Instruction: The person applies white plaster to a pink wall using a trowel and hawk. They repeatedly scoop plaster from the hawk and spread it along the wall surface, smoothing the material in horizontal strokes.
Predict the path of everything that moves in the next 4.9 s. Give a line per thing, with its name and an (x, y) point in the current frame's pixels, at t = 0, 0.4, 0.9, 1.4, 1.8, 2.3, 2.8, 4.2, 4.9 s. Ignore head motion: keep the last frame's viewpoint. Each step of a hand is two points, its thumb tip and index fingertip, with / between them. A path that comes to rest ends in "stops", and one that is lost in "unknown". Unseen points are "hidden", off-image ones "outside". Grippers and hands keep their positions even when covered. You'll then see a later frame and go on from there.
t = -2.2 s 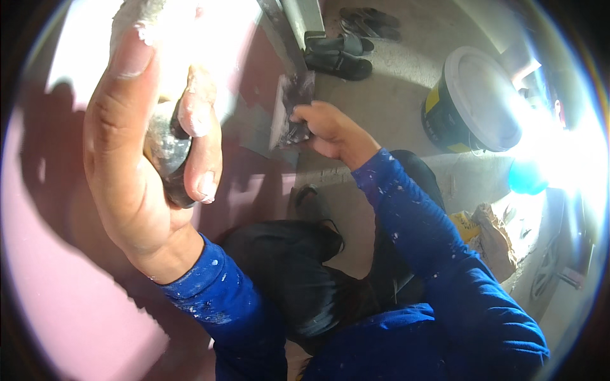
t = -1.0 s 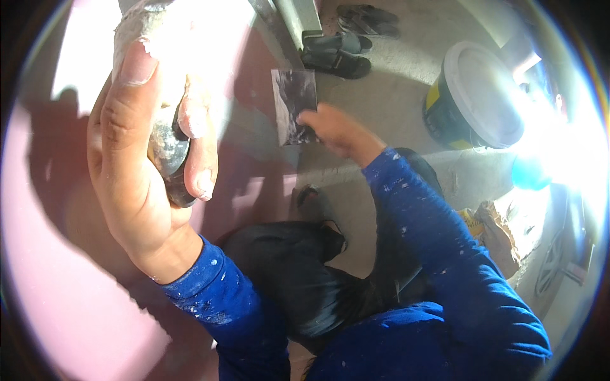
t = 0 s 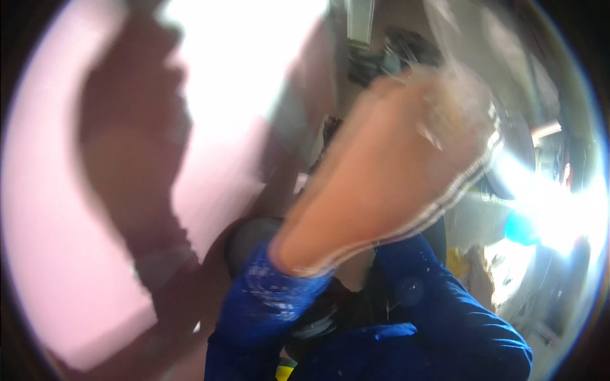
wide putty knife with plaster-coated handle: (467, 71) (535, 188) (576, 252) (553, 247) (554, 238) (553, 213) (544, 179) (393, 19) (310, 52)
rectangular metal plaster scraper: (329, 131) (320, 132) (295, 44) (331, 144) (306, 157) (324, 142) (366, 119) (366, 135) (316, 146)
left hand: (473, 140)/(453, 119) (514, 248)/(501, 214) (535, 310)/(533, 257) (523, 293)/(517, 247) (520, 289)/(517, 241) (517, 272)/(511, 223) (507, 237)/(495, 197) (415, 29)/(381, 28) (316, 72)/(296, 71)
right hand: (323, 144)/(315, 144) (316, 132)/(310, 128) (298, 41)/(282, 36) (326, 157)/(328, 154) (303, 172)/(310, 158) (319, 144)/(315, 145) (375, 124)/(372, 117) (364, 159)/(364, 145) (309, 154)/(306, 153)

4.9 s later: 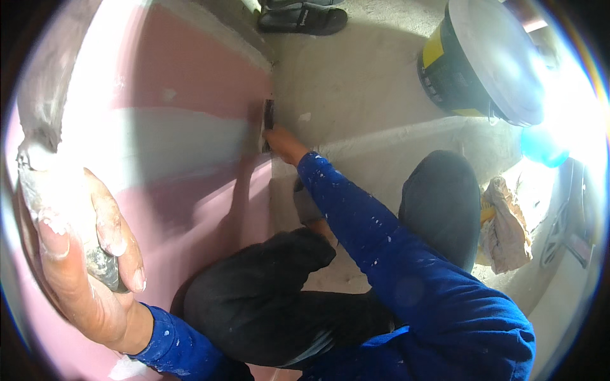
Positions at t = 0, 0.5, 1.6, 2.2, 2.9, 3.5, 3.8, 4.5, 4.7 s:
wide putty knife with plaster-coated handle: (43, 157) (39, 157) (56, 132) (61, 149) (74, 159) (74, 162) (83, 139) (79, 146) (85, 128)
rectangular metal plaster scraper: (268, 125) (281, 103) (290, 123) (267, 116) (275, 130) (279, 126) (271, 118) (276, 126) (286, 127)
left hand: (40, 210)/(72, 160) (33, 219)/(87, 229) (45, 207)/(90, 200) (53, 199)/(93, 207) (48, 198)/(91, 187) (57, 199)/(91, 184) (59, 193)/(95, 183) (65, 217)/(98, 210) (64, 212)/(86, 195)
right hand: (262, 137)/(261, 137) (269, 119)/(270, 118) (293, 137)/(292, 134) (264, 131)/(265, 129) (277, 142)/(276, 140) (275, 142)/(274, 141) (273, 132)/(275, 133) (273, 137)/(274, 138) (281, 132)/(281, 136)

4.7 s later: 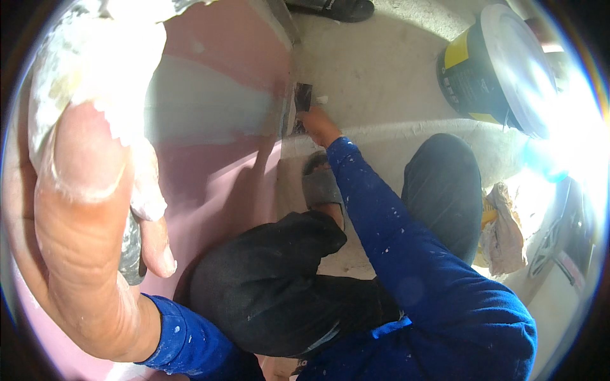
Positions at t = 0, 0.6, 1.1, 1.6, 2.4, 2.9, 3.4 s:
wide putty knife with plaster-coated handle: (103, 52) (114, 54) (107, 52) (129, 44) (90, 53) hidden hidden
rectangular metal plaster scraper: (300, 108) (289, 103) (293, 111) (298, 93) (278, 94) (284, 109) (186, 78)
left hand: (51, 163)/(84, 147) (55, 134)/(104, 119) (50, 147)/(86, 141) (51, 134)/(85, 116) (48, 137)/(99, 136) unknown
right hand: (295, 113)/(294, 117) (284, 116)/(284, 115) (290, 121)/(293, 123) (290, 114)/(293, 115) (280, 112)/(279, 108) (282, 126)/(282, 124) (187, 131)/(200, 111)

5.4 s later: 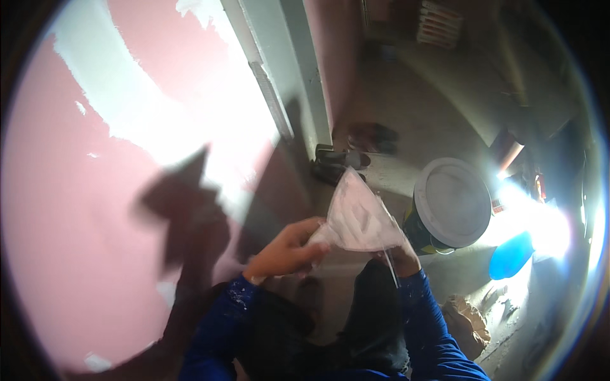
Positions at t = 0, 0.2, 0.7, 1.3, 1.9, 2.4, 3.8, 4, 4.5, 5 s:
wide putty knife with plaster-coated handle: (353, 221) (322, 197) (342, 211) (420, 191) (458, 190) (448, 169) (447, 177) (437, 181) (424, 158) (421, 155)
rectangular metal plaster scraper: (389, 238) (402, 232) (380, 214) (457, 217) (518, 277) (538, 296) (506, 191) (524, 200) (539, 300) (509, 306)
blue plastic bottle: (511, 255) (511, 255) (511, 255) (511, 255) (511, 255) (511, 255) (489, 180) stops
left hand: (327, 245)/(332, 228) (308, 229)/(304, 206) (322, 250)/(321, 219) (398, 216)/(402, 195) (433, 201)/(438, 192) (445, 194)/(443, 191) (451, 201)/(442, 191) (439, 208)/(439, 194) (424, 183)/(414, 172) (420, 178)/(409, 165)
right hand: (374, 214)/(361, 222) (412, 217)/(402, 215) (392, 207)/(389, 214) (440, 252)/(453, 220) (533, 271)/(540, 263) (525, 303)/(525, 303) (506, 194)/(509, 192) (523, 220)/(524, 216) (538, 303)/(536, 309) (509, 315)/(509, 306)

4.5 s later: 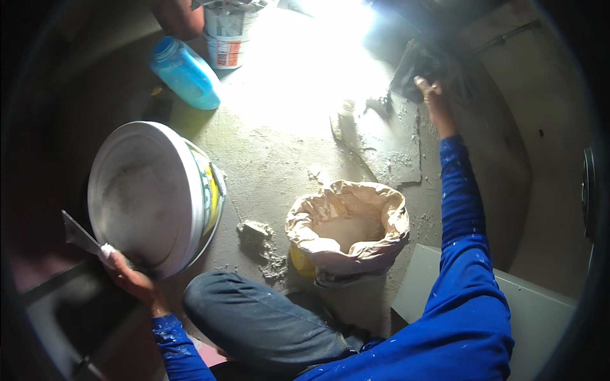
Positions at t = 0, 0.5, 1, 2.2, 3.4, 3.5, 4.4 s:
wide putty knife with plaster-coated handle: (86, 238) (82, 245) (86, 236) outside outside outside outside
rectangular metal plaster scraper: (415, 71) (379, 101) (385, 130) outside outside outside outside
left hand: (110, 255)/(103, 247) (104, 262)/(95, 253) (114, 253)/(104, 245) outside outside outside outside
right hand: (419, 77)/(422, 81) (393, 107)/(380, 99) (400, 131)/(389, 124) outside outside outside outside

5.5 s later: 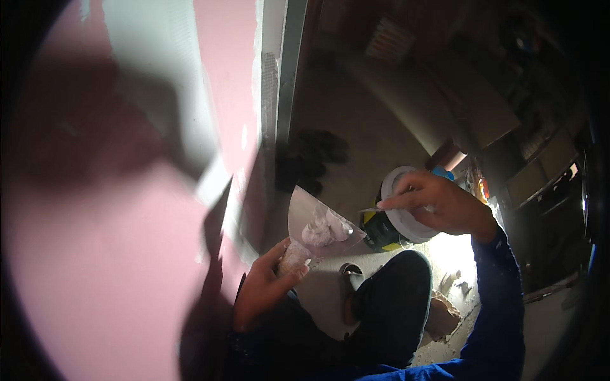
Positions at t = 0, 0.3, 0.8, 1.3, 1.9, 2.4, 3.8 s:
wide putty knife with plaster-coated handle: (316, 231) (317, 229) (306, 215) (283, 259) (256, 300) (259, 310) (278, 314)
rectangular metal plaster scraper: (391, 208) (383, 192) (392, 199) (338, 179) (273, 201) (260, 191) (267, 126)
left hand: (306, 270)/(298, 243) (308, 270)/(295, 243) (300, 258)/(291, 235) (284, 283)/(278, 262) (261, 330)/(247, 301) (275, 329)/(254, 315) (278, 348)/(264, 319)
right hand: (410, 215)/(390, 211) (392, 226)/(363, 229) (401, 219)/(375, 222) (350, 170)/(341, 154) (287, 208)/(279, 191) (262, 179)/(257, 175) (274, 99)/(268, 102)

